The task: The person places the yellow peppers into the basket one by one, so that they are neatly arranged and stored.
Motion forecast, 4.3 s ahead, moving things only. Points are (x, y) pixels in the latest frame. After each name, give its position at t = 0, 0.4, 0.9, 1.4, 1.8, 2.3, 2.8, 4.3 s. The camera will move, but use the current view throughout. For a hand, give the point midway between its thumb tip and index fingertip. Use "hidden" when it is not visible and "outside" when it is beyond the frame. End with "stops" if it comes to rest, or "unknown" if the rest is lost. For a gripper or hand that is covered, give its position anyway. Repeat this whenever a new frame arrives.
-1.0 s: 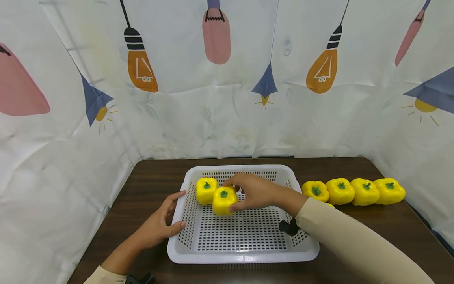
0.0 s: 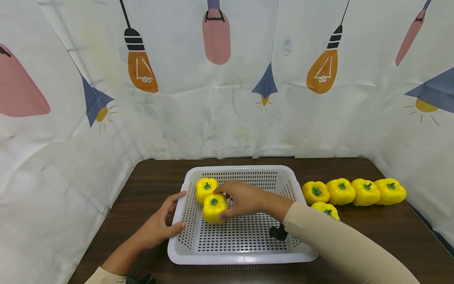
right hand: (209, 208) (205, 209) (201, 210) (200, 212) (203, 208) (223, 199) (241, 195) (294, 194)

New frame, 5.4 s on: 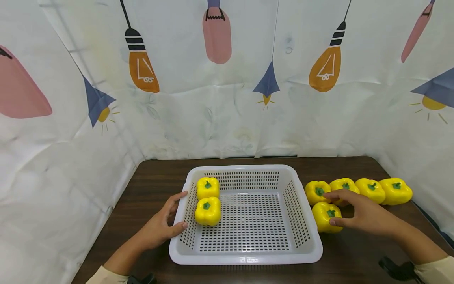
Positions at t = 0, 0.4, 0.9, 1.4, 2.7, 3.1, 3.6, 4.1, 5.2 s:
yellow bell pepper: (327, 217) (327, 217) (327, 217) (329, 210) (314, 191) (303, 194) (289, 202) (273, 211) (242, 226)
right hand: (323, 210) (324, 215) (326, 217) (329, 209) (314, 189) (302, 194) (287, 202) (271, 212) (236, 228)

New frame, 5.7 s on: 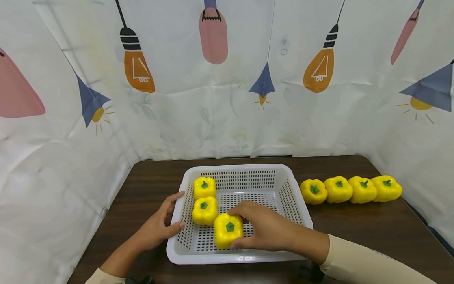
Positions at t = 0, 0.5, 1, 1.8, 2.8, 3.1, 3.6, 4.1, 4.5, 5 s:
yellow bell pepper: (228, 231) (216, 235) (207, 235) (203, 236) stops
right hand: (222, 233) (209, 236) (199, 237) (193, 238) (196, 238) (203, 236) (227, 226) (249, 219) (275, 203) (310, 183)

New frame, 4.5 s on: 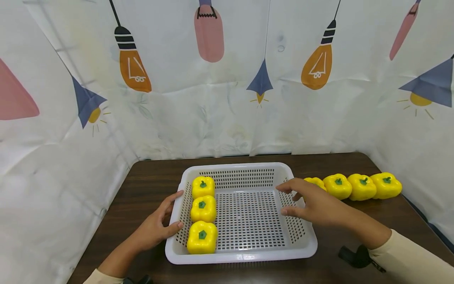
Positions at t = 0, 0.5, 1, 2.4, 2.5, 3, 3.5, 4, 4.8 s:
yellow bell pepper: (387, 185) (387, 185) (387, 185) (387, 185) (387, 185) (384, 185) (386, 186) (389, 185) (390, 167)
right hand: (274, 202) (308, 182) (332, 176) (375, 174) (376, 174) (379, 180) (385, 184) (391, 184) (391, 162)

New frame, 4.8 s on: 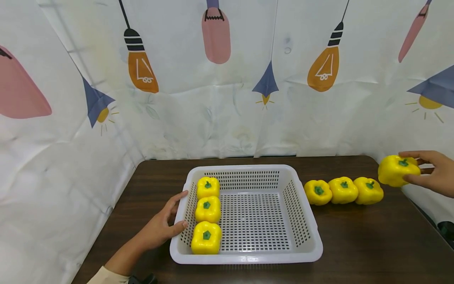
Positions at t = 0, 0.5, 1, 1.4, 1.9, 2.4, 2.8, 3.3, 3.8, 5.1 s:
yellow bell pepper: (398, 170) (377, 165) (356, 163) (342, 163) (328, 164) (316, 164) (307, 165) (299, 167) (290, 167) (265, 171)
right hand: (399, 166) (377, 162) (355, 160) (342, 160) (328, 160) (314, 161) (304, 162) (296, 164) (287, 164) (261, 168)

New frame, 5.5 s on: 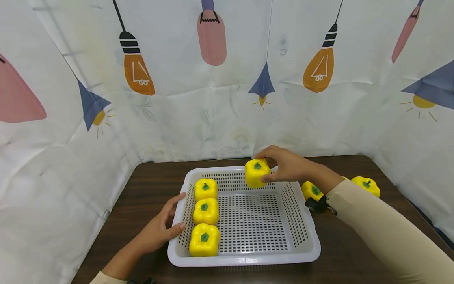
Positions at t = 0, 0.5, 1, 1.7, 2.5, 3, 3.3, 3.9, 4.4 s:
yellow bell pepper: (258, 173) (249, 176) (242, 179) (233, 185) (228, 189) stops
right hand: (251, 171) (243, 174) (235, 177) (227, 183) (223, 189) (223, 191) (225, 188) (239, 182) (256, 175)

